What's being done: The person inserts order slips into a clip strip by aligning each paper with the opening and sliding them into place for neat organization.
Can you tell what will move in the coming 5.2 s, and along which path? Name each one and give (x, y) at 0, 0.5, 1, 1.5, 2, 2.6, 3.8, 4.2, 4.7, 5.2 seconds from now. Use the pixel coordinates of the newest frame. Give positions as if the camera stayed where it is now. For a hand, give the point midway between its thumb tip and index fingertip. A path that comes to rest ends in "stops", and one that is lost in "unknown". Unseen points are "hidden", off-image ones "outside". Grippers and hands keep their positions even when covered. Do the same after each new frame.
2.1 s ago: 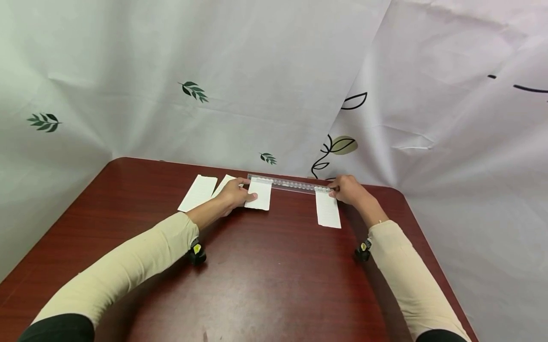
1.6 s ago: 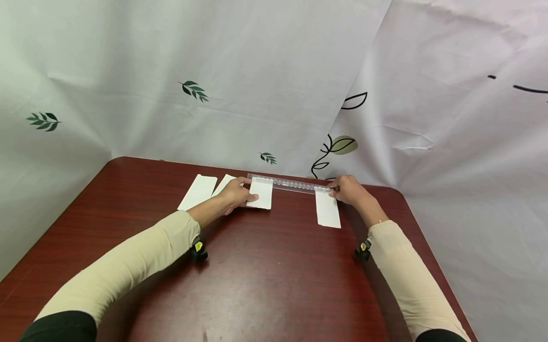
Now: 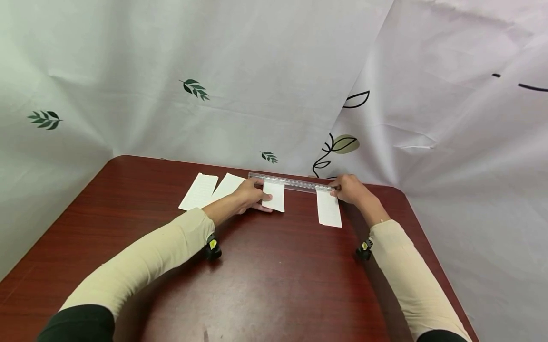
white paper slip: (274, 195) (280, 196) (285, 197) (288, 198) (290, 197) (296, 199) (305, 200) stops
left hand: (264, 190) (270, 191) (274, 192) (278, 193) (279, 194) (287, 196) (294, 198) (296, 198) (294, 197) (286, 198)

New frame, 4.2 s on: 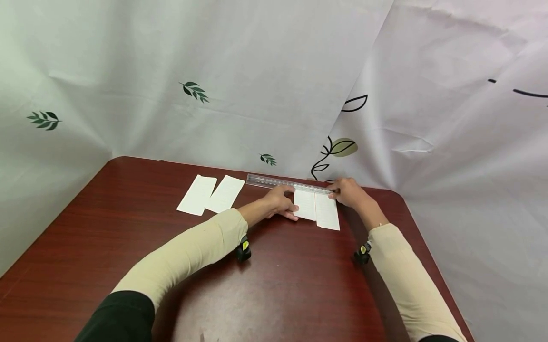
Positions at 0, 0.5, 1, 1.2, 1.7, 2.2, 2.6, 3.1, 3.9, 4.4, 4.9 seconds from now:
left hand: (294, 201) (293, 199) (285, 200) (280, 200) (269, 201) (257, 202) (247, 201) (232, 199) (201, 198) (189, 195) (186, 191)

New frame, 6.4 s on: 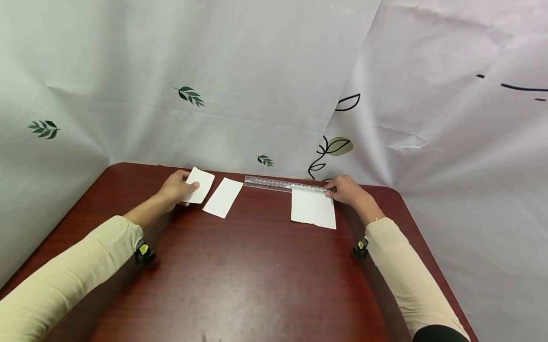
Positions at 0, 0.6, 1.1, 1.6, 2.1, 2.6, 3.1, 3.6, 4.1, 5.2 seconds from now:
white paper slip: (198, 186) (215, 188) (227, 191) (235, 191) (241, 192) (247, 192) (251, 194) (257, 194) (258, 192) (267, 195)
left hand: (187, 180) (203, 182) (216, 187) (224, 187) (229, 186) (235, 185) (240, 187) (244, 189) (245, 189) (256, 191)

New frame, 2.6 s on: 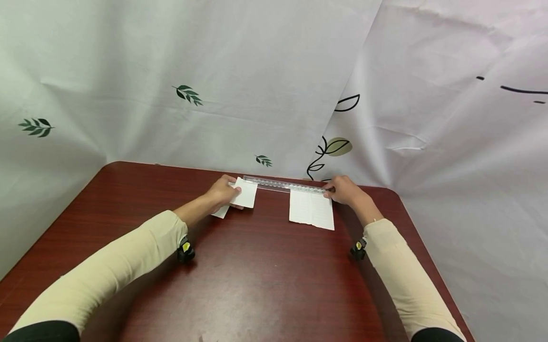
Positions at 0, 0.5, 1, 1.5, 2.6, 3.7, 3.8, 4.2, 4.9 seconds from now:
white paper slip: (245, 193) (250, 195) (255, 195) (257, 192) (266, 195) (271, 197) (273, 198) (277, 199) (279, 200)
left hand: (233, 185) (238, 187) (243, 189) (243, 189) (254, 191) (260, 191) (261, 191) stops

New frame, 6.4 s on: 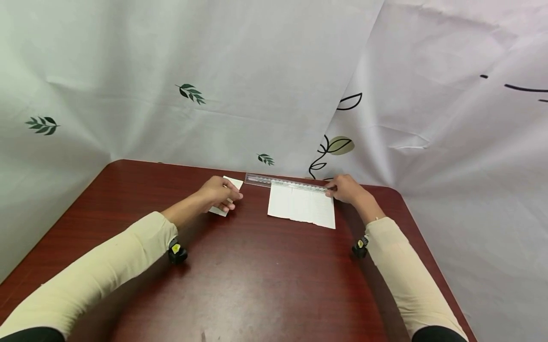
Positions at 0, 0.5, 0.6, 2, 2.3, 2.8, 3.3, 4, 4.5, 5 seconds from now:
white paper slip: (230, 189) (225, 195) (225, 195) (220, 192) (219, 189) (230, 191) (235, 192) (243, 193) (247, 193) (255, 193)
left hand: (235, 196) (221, 199) (221, 200) (210, 187) (207, 183) (218, 184) (223, 184) (230, 186) (235, 185) (243, 187)

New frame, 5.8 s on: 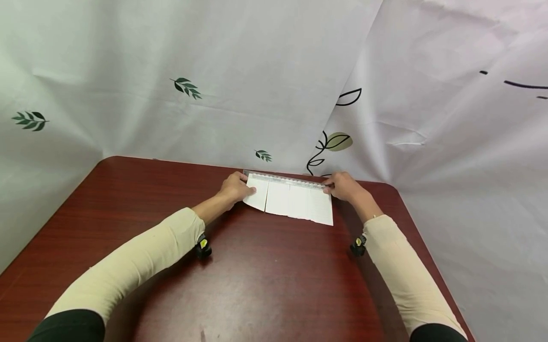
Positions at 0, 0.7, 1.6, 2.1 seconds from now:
left hand: (246, 186) (242, 184) (244, 173) unknown

